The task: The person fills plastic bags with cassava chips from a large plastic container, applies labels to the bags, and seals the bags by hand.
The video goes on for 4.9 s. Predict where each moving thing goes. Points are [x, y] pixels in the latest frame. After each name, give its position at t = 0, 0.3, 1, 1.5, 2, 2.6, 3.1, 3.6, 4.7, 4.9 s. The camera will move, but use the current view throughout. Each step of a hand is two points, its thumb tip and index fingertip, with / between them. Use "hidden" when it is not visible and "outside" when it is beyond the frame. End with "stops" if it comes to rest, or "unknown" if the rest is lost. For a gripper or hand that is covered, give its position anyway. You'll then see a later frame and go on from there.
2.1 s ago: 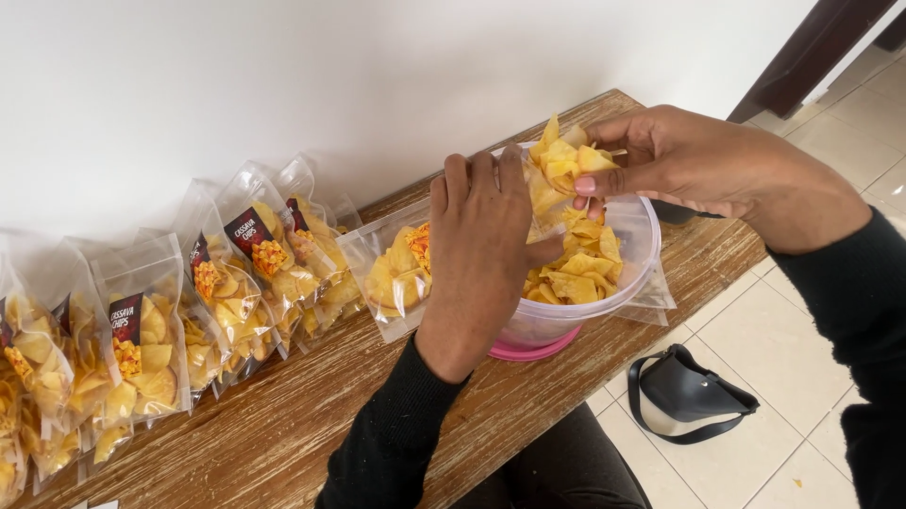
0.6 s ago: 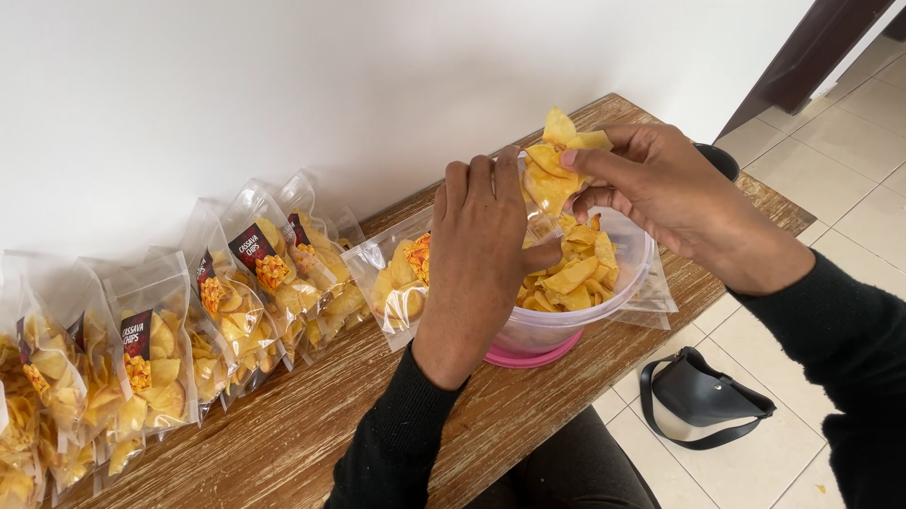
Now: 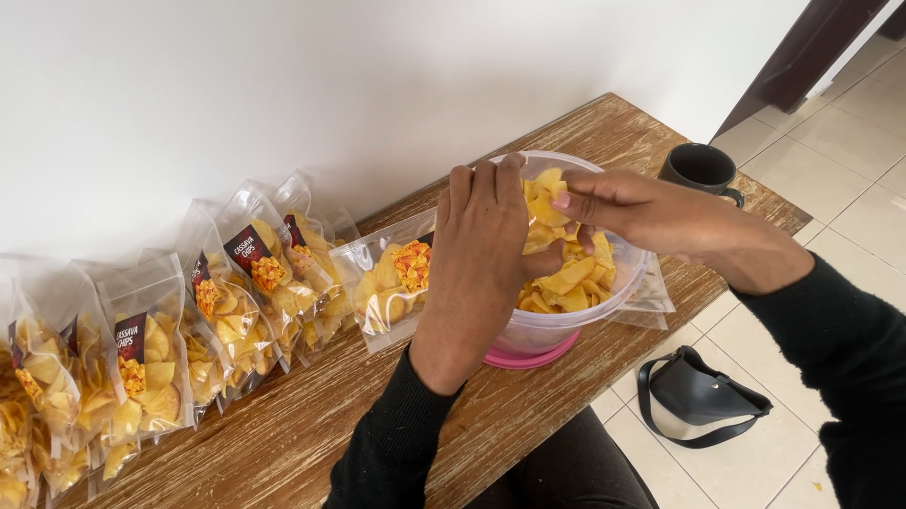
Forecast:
clear labeled cassava chips zip bag: [436, 263] [447, 253] [461, 236] [452, 252] [447, 310] [363, 474] [375, 446] [438, 440] [439, 451] [386, 492]
handful of yellow cassava chips: [546, 201] [527, 204] [497, 201] [460, 229] hidden hidden hidden hidden hidden hidden
left hand: [558, 256]/[514, 162] [552, 243]/[512, 146] [554, 229]/[496, 114] [535, 240]/[487, 101] [483, 303]/[438, 114] outside/[325, 346] [399, 483]/[359, 412] [459, 491]/[422, 417] [472, 496]/[446, 415] outside/[376, 469]
right hand: [558, 207]/[537, 234] [577, 201]/[554, 204] [589, 147]/[565, 124] [522, 239]/[482, 217] [503, 291]/[479, 247] outside/[379, 493] [406, 463]/[379, 448] [458, 471]/[460, 446] [476, 488]/[435, 424] [427, 494]/[446, 491]

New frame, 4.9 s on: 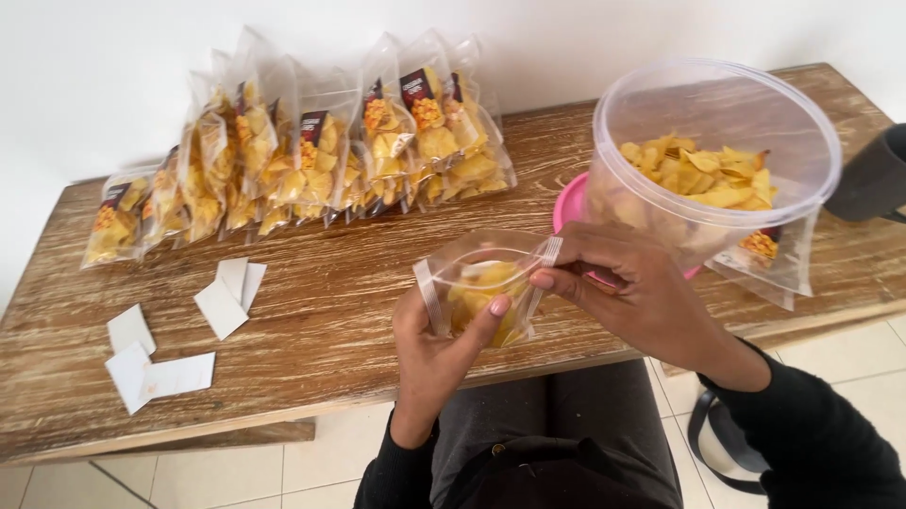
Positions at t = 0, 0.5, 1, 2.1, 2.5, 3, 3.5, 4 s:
clear labeled cassava chips zip bag: [484, 293] [486, 341] [481, 354] [313, 79] [310, 100] [397, 130] stops
clear labeled cassava chips zip bag: [764, 246] [764, 246] [764, 246] [764, 246] [764, 246] [764, 246] [789, 223] [836, 304]
left hand: [504, 300]/[492, 258] [470, 298]/[466, 289] [437, 302]/[443, 287] [286, 114]/[279, 93] [297, 111]/[273, 63] [780, 285]/[818, 228] [776, 310]/[790, 261] [828, 306]/[790, 255]
right hand: [536, 280]/[549, 290] [499, 296]/[488, 284] [493, 298]/[489, 289] [341, 84]/[347, 87] [356, 85]/[375, 16] [798, 242]/[797, 230] [783, 295]/[786, 255] [850, 432]/[820, 400]

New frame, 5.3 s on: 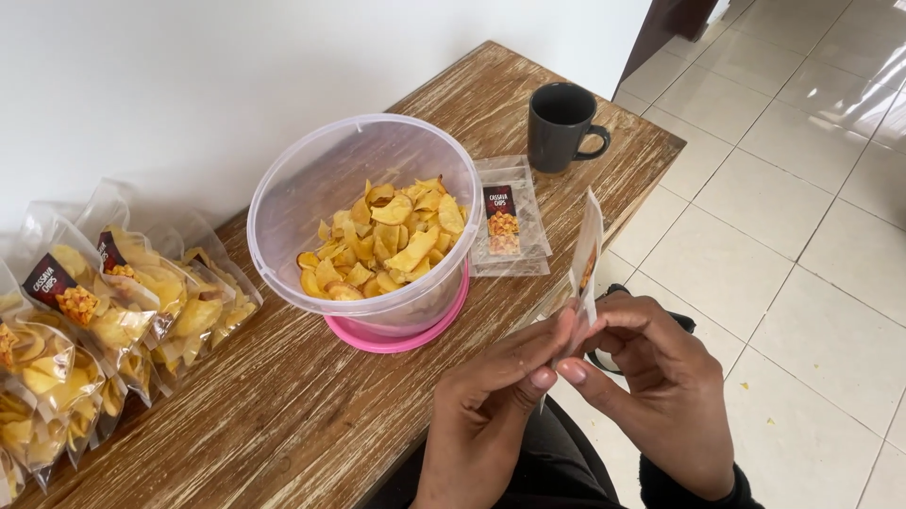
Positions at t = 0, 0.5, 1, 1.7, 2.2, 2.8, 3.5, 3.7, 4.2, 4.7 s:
clear labeled cassava chips zip bag: [583, 276] [556, 290] [547, 295] [503, 293] [452, 402] [415, 433] [169, 216] [200, 188] [220, 174] [237, 190]
left hand: [557, 369]/[575, 316] [540, 387]/[557, 347] [516, 394]/[528, 328] [465, 395]/[466, 451] [429, 457]/[408, 496] outside [203, 236]/[71, 149] [230, 217]/[97, 112] [193, 208]/[110, 93] [234, 228]/[152, 116]
right hand: [564, 370]/[582, 332] [562, 373]/[561, 347] [534, 390]/[545, 350] [539, 366]/[560, 390] outside/[463, 485] outside/[448, 501] [428, 271]/[354, 247] [414, 268]/[364, 237] [381, 244]/[329, 213] [389, 238]/[364, 214]

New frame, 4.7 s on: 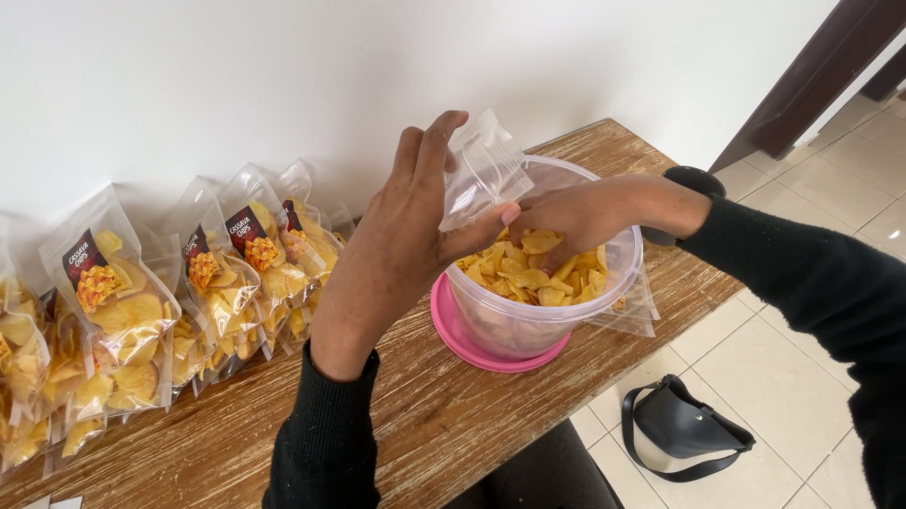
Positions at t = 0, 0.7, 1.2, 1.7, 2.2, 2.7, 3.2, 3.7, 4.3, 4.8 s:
clear labeled cassava chips zip bag: [467, 191] [466, 229] [479, 232] [471, 232] [461, 267] [452, 274] [465, 227] [466, 215] [451, 213] [449, 270]
handful of yellow cassava chips: [538, 243] [546, 171] [570, 109] [522, 157] hidden hidden hidden hidden hidden hidden
handful of yellow cassava chips: hidden hidden hidden hidden hidden hidden [556, 167] [496, 150] [454, 209] hidden
left hand: [515, 217]/[470, 121] [521, 254]/[484, 166] [528, 241]/[482, 137] [526, 239]/[474, 135] [511, 270]/[494, 215] [507, 268]/[484, 192] [541, 246]/[481, 145] [512, 220]/[451, 134] [502, 225]/[453, 142] [503, 267]/[475, 200]
right hand: [538, 265]/[514, 239] [556, 177]/[544, 157] [553, 146]/[518, 111] [524, 156]/[517, 152] [501, 265]/[465, 227] [509, 235]/[486, 220] [553, 175]/[541, 144] [552, 121]/[526, 127] [562, 156]/[528, 146] [537, 288]/[521, 271]

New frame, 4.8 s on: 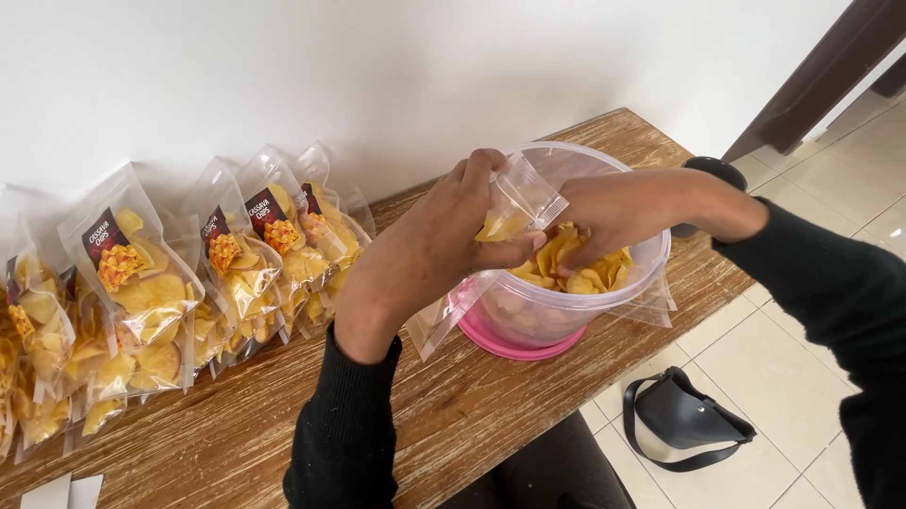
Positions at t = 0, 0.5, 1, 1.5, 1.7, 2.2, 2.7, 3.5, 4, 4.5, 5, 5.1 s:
clear labeled cassava chips zip bag: [481, 254] [478, 224] [484, 219] [484, 220] [486, 225] [489, 230] [480, 235] [498, 231] [510, 227] [501, 226] [489, 217] [496, 216]
handful of yellow cassava chips: hidden [598, 137] [592, 158] [586, 163] [590, 170] [587, 166] [586, 171] [583, 134] [580, 128] [600, 110] hidden hidden
left hand: [538, 252]/[508, 183] [553, 241]/[492, 139] [573, 227]/[522, 136] [557, 235]/[530, 135] [574, 242]/[530, 133] [581, 254]/[532, 146] [573, 247]/[509, 140] [586, 230]/[518, 135] [602, 231]/[524, 136] [599, 232]/[522, 129] [590, 244]/[539, 124] [580, 238]/[560, 134]
right hand: [563, 275]/[545, 258] [613, 124]/[594, 108] [600, 147]/[596, 128] [574, 158]/[591, 128] [584, 166]/[600, 138] [569, 164]/[582, 136] [592, 155]/[575, 117] [601, 121]/[621, 123] [594, 121]/[619, 111] [618, 100]/[637, 101] [632, 177]/[550, 163] [631, 236]/[557, 198]

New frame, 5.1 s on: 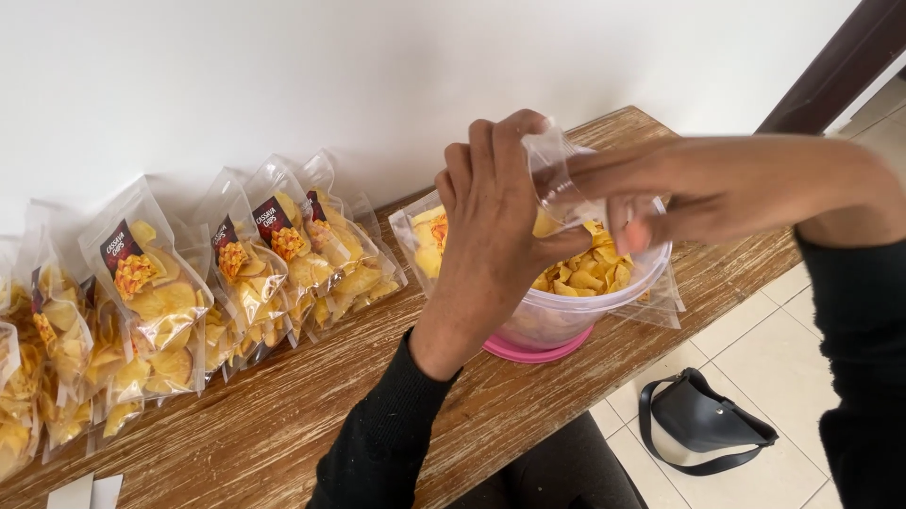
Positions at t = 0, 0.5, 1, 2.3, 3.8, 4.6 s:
clear labeled cassava chips zip bag: [488, 219] [447, 241] [453, 243] [471, 244] [479, 235] [402, 421]
handful of yellow cassava chips: hidden hidden hidden [558, 162] [489, 223] hidden
left hand: [574, 239]/[548, 137] [535, 251]/[478, 163] [543, 267]/[487, 168] [576, 253]/[503, 146] [600, 235]/[448, 173] [428, 458]/[330, 373]
right hand: [621, 236]/[548, 200] [591, 291]/[546, 250] [563, 294]/[490, 280] [549, 170]/[546, 174] [562, 242]/[540, 191] [463, 373]/[430, 391]

